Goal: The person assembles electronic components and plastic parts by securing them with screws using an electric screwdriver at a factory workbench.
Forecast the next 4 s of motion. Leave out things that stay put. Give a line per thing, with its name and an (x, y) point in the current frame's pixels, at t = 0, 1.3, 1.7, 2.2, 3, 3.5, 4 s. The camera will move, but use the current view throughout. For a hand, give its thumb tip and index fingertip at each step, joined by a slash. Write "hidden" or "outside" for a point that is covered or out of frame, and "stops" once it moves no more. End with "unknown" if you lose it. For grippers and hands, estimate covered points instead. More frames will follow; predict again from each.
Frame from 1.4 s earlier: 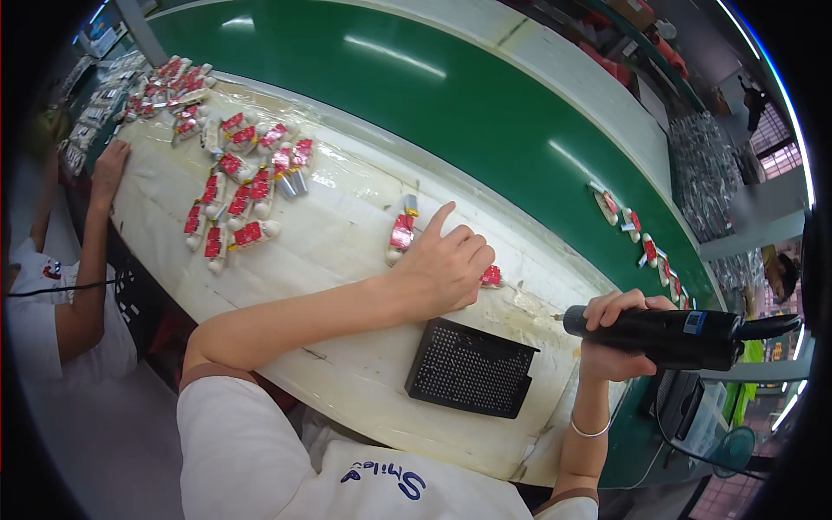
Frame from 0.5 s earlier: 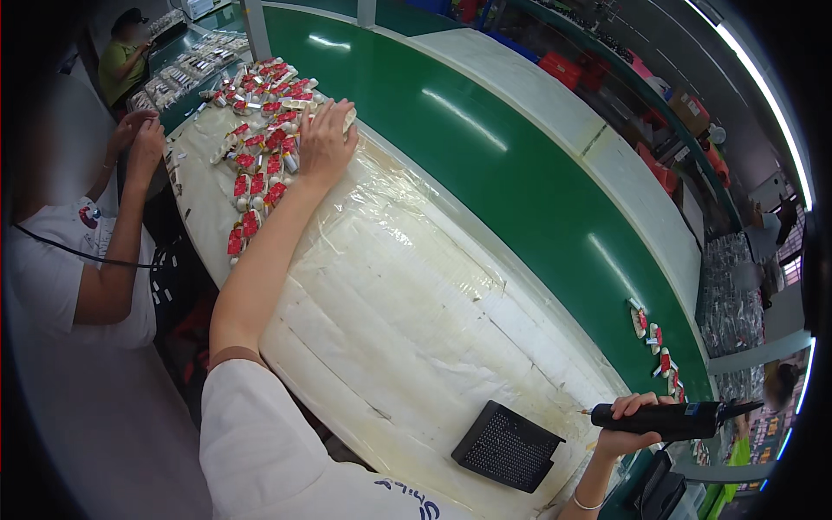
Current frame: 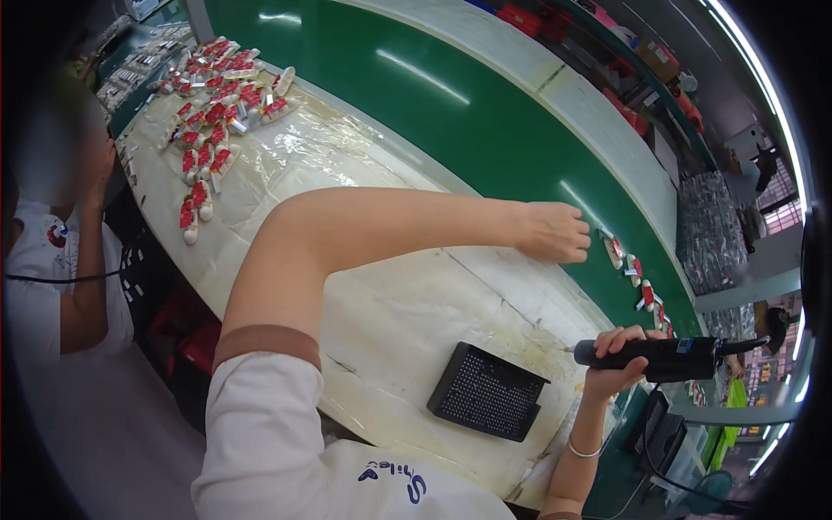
black electric screwdriver: (657, 357) (626, 361) (621, 354) (658, 380) (636, 416) (650, 433) (643, 416)
white plastic part with red circuit board: hidden (632, 317) (635, 334) (589, 313) (527, 339) stops
white plastic part with red circuit board: hidden hidden hidden (603, 293) (538, 315) stops
white plastic part with red circuit board: hidden hidden hidden (610, 275) (556, 279) (540, 291) (540, 291)
left hand: (564, 254)/(567, 249) (614, 321)/(622, 310) (624, 332)/(627, 317) (570, 316)/(579, 300) (553, 289)/(556, 275) (500, 413)/(522, 390) (492, 379)/(495, 362)
right hand: (648, 368)/(651, 326) (588, 351)/(610, 329) (583, 352)/(602, 322) (636, 381)/(646, 348) (638, 495)/(653, 382) (651, 500)/(675, 405) (634, 477)/(644, 388)

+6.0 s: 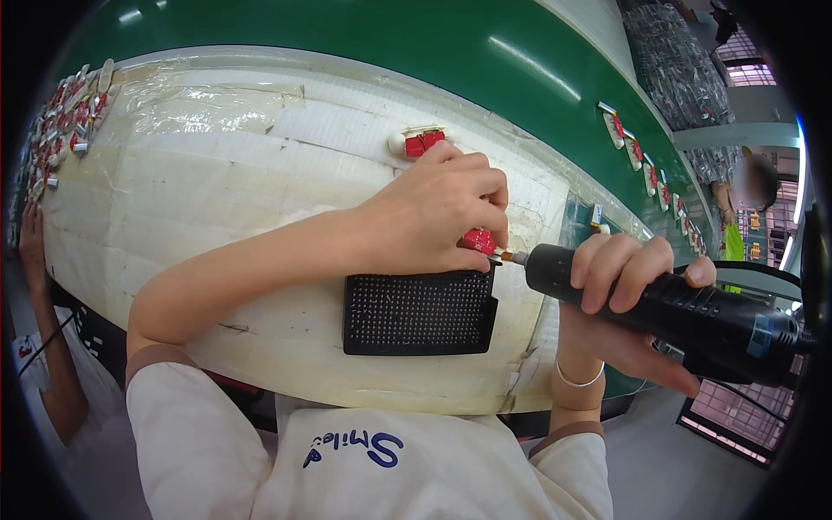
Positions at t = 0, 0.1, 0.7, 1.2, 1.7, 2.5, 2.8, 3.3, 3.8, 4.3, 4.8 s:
black electric screwdriver: (666, 309) (667, 314) (663, 320) (647, 301) (640, 295) (638, 318) (646, 315) (635, 303) (620, 326) (649, 339) (647, 272)
white plastic part with red circuit board: (478, 242) (474, 241) (480, 242) (484, 243) (482, 243) (311, 190) stops
left hand: (481, 258)/(478, 241) (485, 267)/(480, 255) (481, 270)/(479, 258) (455, 244)/(466, 233) (462, 246)/(466, 228) (458, 246)/(475, 227) (459, 249)/(473, 233) (461, 247)/(470, 230) (451, 245)/(468, 217) (452, 251)/(466, 227) (452, 249)/(468, 228)
right hand: (682, 422)/(704, 264) (679, 434)/(706, 280) (673, 435)/(700, 284) (648, 412)/(663, 253) (642, 397)/(637, 239) (643, 422)/(646, 279) (652, 433)/(662, 269) (638, 385)/(635, 246) (636, 436)/(621, 284) (652, 457)/(680, 303) (655, 384)/(662, 220)

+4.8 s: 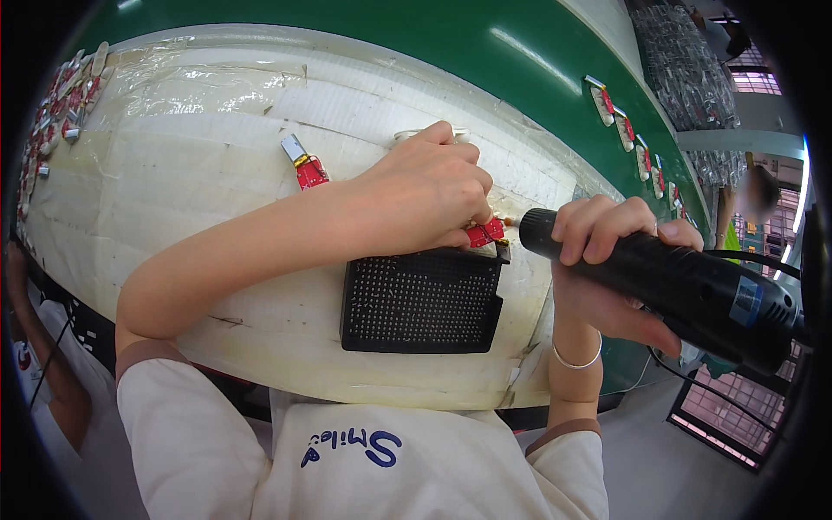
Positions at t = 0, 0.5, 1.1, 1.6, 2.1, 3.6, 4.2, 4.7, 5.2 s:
black electric screwdriver: (663, 277) (666, 322) (644, 331) (648, 335) (658, 354) (670, 266) (663, 331) (646, 338) (667, 308)
white plastic part with red circuit board: (485, 233) (461, 221) (405, 234) stops
white plastic part with red circuit board: (416, 135) (445, 155) (478, 179) (488, 210) (498, 244) (491, 228) (492, 216) (496, 229) (487, 236)
left hand: (459, 241)/(476, 220) (430, 208)/(455, 202) (457, 190)/(482, 155) (474, 277)/(484, 253) (453, 291)/(452, 281) (472, 243)/(485, 217) (478, 229)/(469, 194) (476, 213)/(499, 207) (483, 226)/(493, 216)
right hand: (664, 389)/(681, 225) (664, 437)/(699, 281) (636, 435)/(651, 291) (645, 446)/(656, 298) (649, 459)/(675, 324) (666, 380)/(679, 211) (655, 443)/(688, 295) (641, 442)/(652, 301) (665, 429)/(690, 269)

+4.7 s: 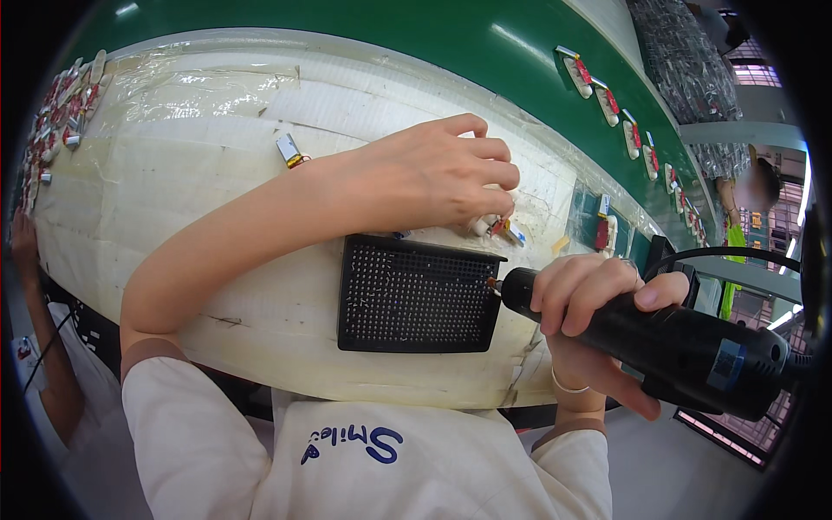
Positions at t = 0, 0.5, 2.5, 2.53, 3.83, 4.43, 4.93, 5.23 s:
black electric screwdriver: (646, 334) (668, 303) (678, 260) (681, 261) (696, 347) (676, 287) (675, 285) (673, 342)
white plastic part with red circuit board: (491, 225) (482, 232) (402, 153) stops
white plastic part with red circuit board: hidden hidden (575, 136) (570, 141) (501, 234) (497, 236) (498, 234) (478, 227)
white plastic part with red circuit board: hidden hidden (598, 126) (598, 134) (539, 180) stops
left hand: (472, 208)/(495, 203) (480, 222)/(489, 212) (569, 147)/(565, 125) (566, 154)/(561, 132) (484, 233)/(484, 214) (476, 230)/(483, 220) (479, 232)/(483, 217) (459, 222)/(474, 200)
right hand: (642, 443)/(651, 296) (666, 429)/(690, 261) (666, 327)/(645, 209) (672, 325)/(648, 208) (677, 456)/(729, 316) (672, 404)/(663, 229) (657, 406)/(663, 227) (665, 443)/(685, 305)

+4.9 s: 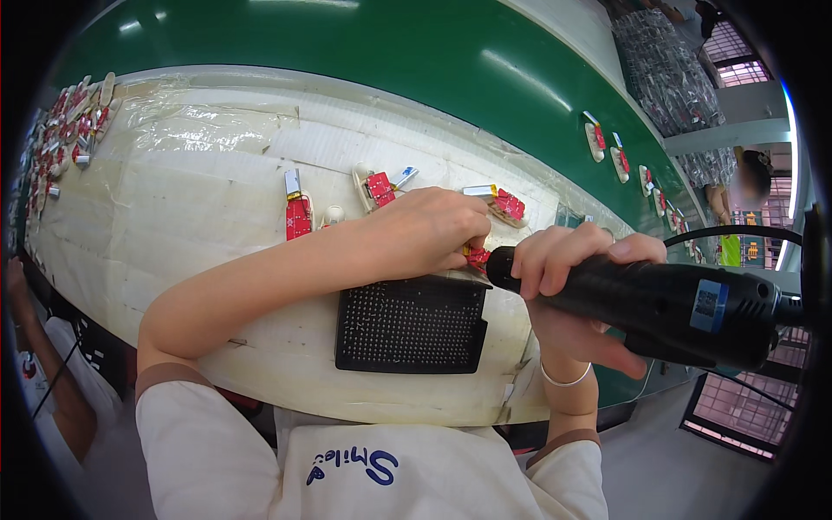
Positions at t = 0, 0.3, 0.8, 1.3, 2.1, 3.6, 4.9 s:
black electric screwdriver: (634, 295) (640, 348) (636, 346) (650, 301) (660, 327) (658, 312) (657, 355)
white plastic part with red circuit board: (478, 259) (457, 252) (470, 265) (476, 266) (440, 250) (412, 197) (412, 197)
white plastic part with red circuit board: (508, 205) (508, 205) (508, 205) (508, 205) (508, 205) (506, 269) (530, 277)
left hand: (460, 257)/(464, 243) (441, 249)/(454, 228) (459, 268)/(468, 250) (466, 270)/(472, 254) (444, 252)/(468, 226) (487, 268)/(489, 254) (510, 277)/(517, 260)
right hand: (626, 408)/(620, 243) (641, 444)/(649, 313) (636, 447)/(638, 313) (658, 409)/(645, 248) (671, 433)/(681, 289) (660, 400)/(652, 266) (647, 430)/(658, 330)

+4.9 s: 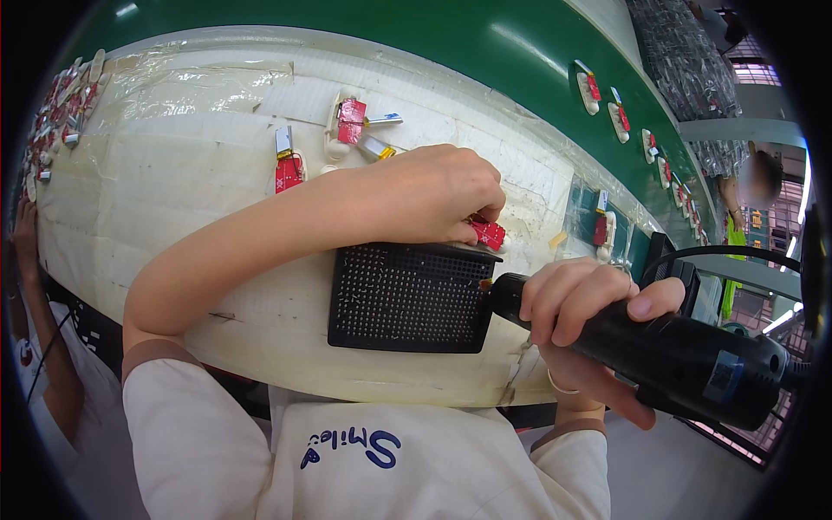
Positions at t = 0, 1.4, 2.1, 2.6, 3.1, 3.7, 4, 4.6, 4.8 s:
black electric screwdriver: (643, 343) (675, 292) (667, 360) (650, 349) (724, 376) (709, 340) (685, 292) stops
white plastic part with red circuit board: (487, 234) (504, 244) (481, 238) stops
white plastic part with red circuit board: (603, 230) (603, 230) (603, 230) (603, 230) (609, 245) (531, 238) stops
left hand: (467, 236)/(478, 217) (486, 241)/(483, 228) (443, 205)/(461, 189) (475, 216)/(494, 187) (594, 231)/(614, 232) (514, 236)/(511, 218) (510, 234)/(504, 214) (515, 237)/(509, 216) (521, 233)/(521, 215)
right hand: (622, 447)/(644, 305) (673, 393)/(678, 244) (656, 452)/(689, 323) (642, 443)/(655, 314) (707, 470)/(764, 388) (698, 432)/(744, 308) (678, 379)/(689, 249) (678, 366)/(679, 232) (675, 382)/(692, 246)

